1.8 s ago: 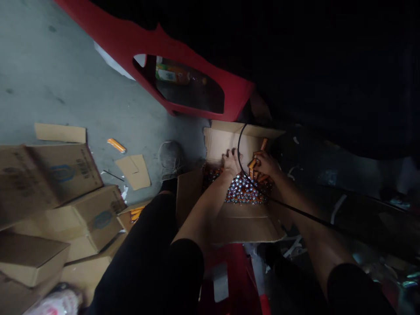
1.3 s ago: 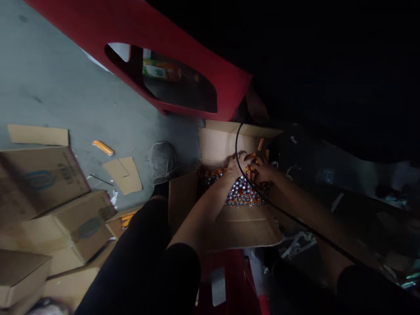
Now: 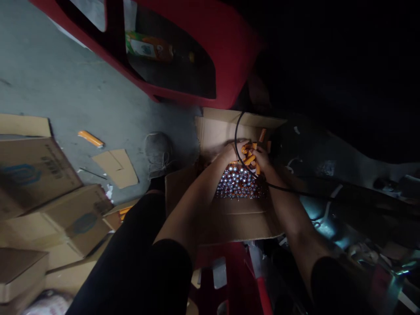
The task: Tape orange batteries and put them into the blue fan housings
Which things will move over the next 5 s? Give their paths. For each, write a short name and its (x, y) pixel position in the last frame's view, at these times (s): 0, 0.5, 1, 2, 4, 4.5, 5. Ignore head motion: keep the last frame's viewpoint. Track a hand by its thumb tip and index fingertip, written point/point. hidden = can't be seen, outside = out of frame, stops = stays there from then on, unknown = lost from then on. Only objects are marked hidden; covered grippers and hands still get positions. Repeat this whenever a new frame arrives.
bunch of orange batteries: (249, 156) (261, 174) outside hidden hidden hidden hidden
left hand: (246, 159)/(251, 144) (264, 171)/(265, 157) unknown

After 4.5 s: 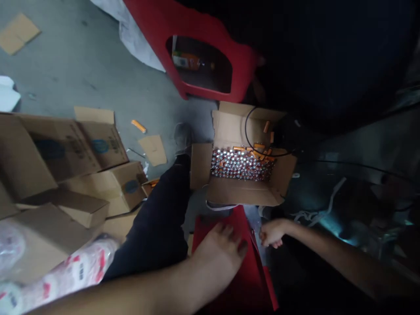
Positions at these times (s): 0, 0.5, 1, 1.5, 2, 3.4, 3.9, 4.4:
bunch of orange batteries: (261, 152) (261, 152) (259, 153) (256, 155) (257, 153) (276, 248) hidden hidden
left hand: (235, 252)/(239, 244) (244, 147)/(244, 144) (249, 146)/(248, 146) (250, 151)/(253, 148) (250, 148)/(252, 145) (286, 271)/(281, 260) unknown
right hand: (256, 231)/(256, 231) (265, 139)/(270, 139) (262, 126)/(268, 124) (256, 158)/(258, 147) (257, 156)/(258, 146) (282, 276)/(284, 260) unknown

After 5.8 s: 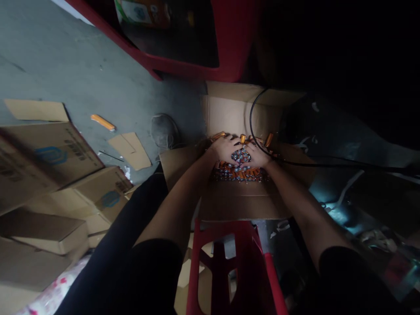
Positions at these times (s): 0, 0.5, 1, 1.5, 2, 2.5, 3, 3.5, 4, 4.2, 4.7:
bunch of orange batteries: (241, 156) (238, 166) (239, 164) (238, 164) (238, 164) (242, 160) (242, 183) hidden hidden hidden hidden
left hand: (237, 164)/(241, 147) (227, 173)/(241, 155) (233, 169)/(243, 151) (231, 166)/(243, 154) (234, 158)/(242, 153) (234, 157)/(245, 153) (236, 185)/(246, 173) unknown
right hand: (239, 166)/(241, 146) (241, 176)/(241, 152) (241, 170)/(243, 152) (239, 171)/(242, 152) (239, 169)/(243, 153) (242, 168)/(245, 153) (243, 192)/(248, 171) unknown

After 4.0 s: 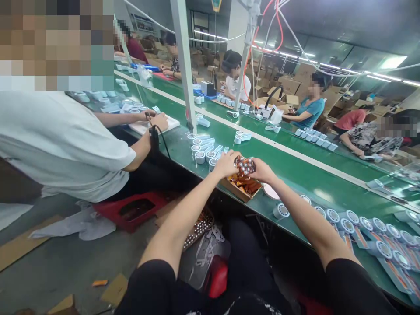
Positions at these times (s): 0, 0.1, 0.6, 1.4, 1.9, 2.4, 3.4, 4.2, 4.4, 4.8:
bunch of orange batteries: (245, 166) (245, 174) (250, 176) hidden hidden hidden hidden hidden hidden hidden
white tape roll: (271, 190) (271, 190) (271, 190) (271, 190) (271, 190) (271, 190) (278, 175) (220, 173) stops
orange battery: hidden hidden hidden hidden hidden hidden hidden hidden (243, 163) (254, 152)
left hand: (237, 168)/(240, 159) (240, 174)/(244, 167) (254, 163)/(249, 161) (248, 252)/(244, 249) unknown
right hand: (245, 175)/(246, 163) (245, 182)/(244, 168) (251, 167)/(248, 168) unknown

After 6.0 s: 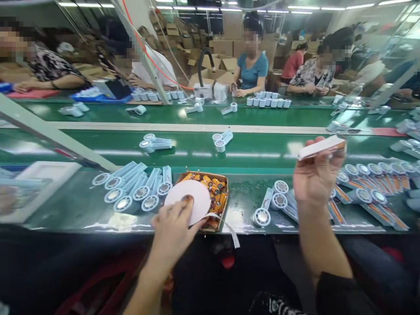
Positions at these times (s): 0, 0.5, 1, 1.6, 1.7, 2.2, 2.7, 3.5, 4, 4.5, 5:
white tape roll: (188, 201) (208, 180) (208, 180) (208, 180) (208, 180) (208, 180) (194, 196) (135, 224) (154, 222) (187, 215) (182, 212)
orange battery: (322, 150) (291, 159) (263, 141) (235, 146) (234, 146) (232, 145) (215, 156) stops
orange battery: hidden hidden hidden hidden hidden hidden hidden hidden (217, 165) (212, 199) (218, 208)
light blue fan housing: (224, 142) (231, 132) (231, 149) (239, 152) (239, 151) (238, 149) (266, 150) stops
left hand: (200, 222)/(193, 205) (234, 151)/(227, 153) (226, 155)/(229, 155) (223, 148)/(221, 144) (212, 146)/(211, 143) (233, 168)/(225, 163) (195, 214)/(203, 196) (152, 237)/(141, 228) (161, 236)/(160, 228) (182, 229)/(191, 219) (181, 224)/(189, 213)
right hand: (306, 159)/(320, 146) (287, 172)/(292, 161) (267, 154)/(270, 150) (240, 151)/(245, 155) (239, 153)/(242, 154) (236, 143)/(237, 138) (210, 173)/(209, 176) (214, 244)/(205, 243) (216, 165)/(218, 165) (204, 206)/(219, 208) (210, 208)/(226, 213)

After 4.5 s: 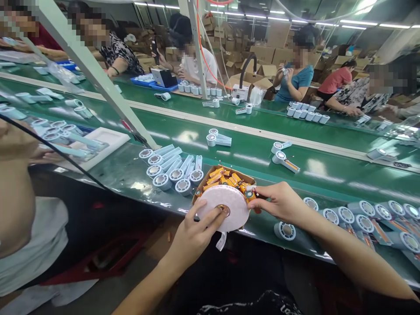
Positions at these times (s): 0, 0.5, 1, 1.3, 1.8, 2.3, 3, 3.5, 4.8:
white tape roll: (222, 207) (222, 204) (243, 212) (222, 193) (227, 184) (227, 184) (227, 184) (227, 184) (208, 201)
orange battery: (253, 199) (258, 210) (288, 203) (373, 183) (355, 190) (324, 164) (279, 162) hidden (284, 167)
light blue fan housing: (282, 146) (282, 146) (282, 146) (282, 146) (296, 147) (266, 158) (269, 162) hidden (279, 163)
left hand: (213, 219)/(225, 212) (216, 214)/(226, 206) (253, 229)/(251, 215) (225, 213)/(223, 196) (303, 151)/(297, 150) (261, 157)/(263, 158) (274, 159)/(268, 158) (258, 170)/(256, 166) (205, 215)/(210, 206)
right hand: (247, 204)/(256, 210) (251, 207)/(262, 217) (285, 200)/(291, 191) (373, 184)/(399, 178) (347, 199)/(355, 191) (318, 173)/(319, 167) (273, 163)/(274, 160) unknown

